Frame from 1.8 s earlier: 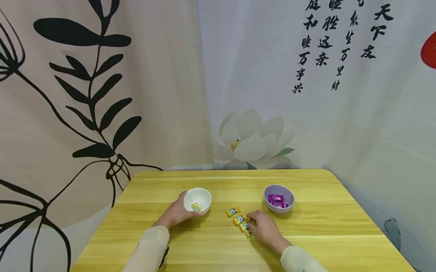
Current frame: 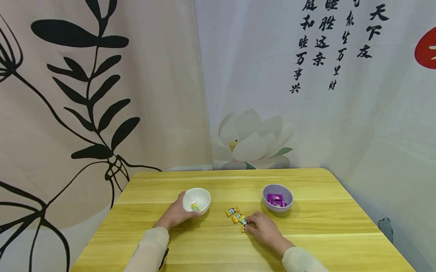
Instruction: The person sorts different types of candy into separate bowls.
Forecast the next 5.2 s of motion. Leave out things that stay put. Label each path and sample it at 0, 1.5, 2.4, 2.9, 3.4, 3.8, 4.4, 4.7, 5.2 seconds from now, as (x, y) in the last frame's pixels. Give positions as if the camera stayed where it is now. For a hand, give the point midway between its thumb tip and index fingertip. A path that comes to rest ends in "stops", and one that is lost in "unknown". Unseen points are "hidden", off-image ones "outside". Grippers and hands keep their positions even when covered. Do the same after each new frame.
yellow wrapped candy: (244, 227) (240, 223) (223, 194) (195, 208) stops
right hand: (240, 225) (236, 223) (219, 194) (198, 188) (218, 189) (237, 200) (241, 222) (242, 223) (239, 216)

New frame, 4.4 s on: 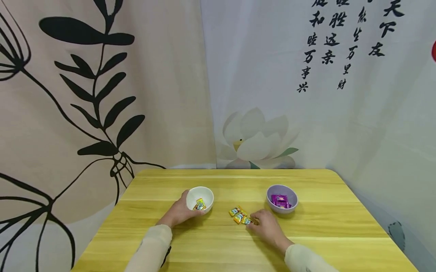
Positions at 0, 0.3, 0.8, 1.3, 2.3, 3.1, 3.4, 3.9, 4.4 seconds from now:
yellow wrapped candy: (247, 221) (247, 222) (244, 214) (234, 203) (202, 197) (203, 204) stops
right hand: (244, 222) (245, 223) (242, 216) (230, 205) (200, 194) (234, 203) (237, 211) (233, 220) (232, 218)

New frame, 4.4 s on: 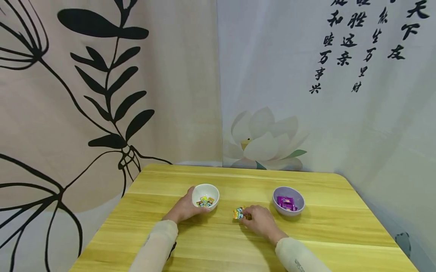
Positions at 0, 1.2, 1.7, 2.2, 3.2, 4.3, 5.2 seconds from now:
yellow wrapped candy: (239, 215) (211, 200) stops
yellow wrapped candy: (240, 210) (240, 210) (240, 210) (239, 211) (218, 200) (218, 213) (223, 196)
right hand: (237, 217) (212, 193) (229, 202) (235, 212) (218, 203) (216, 211) (221, 200)

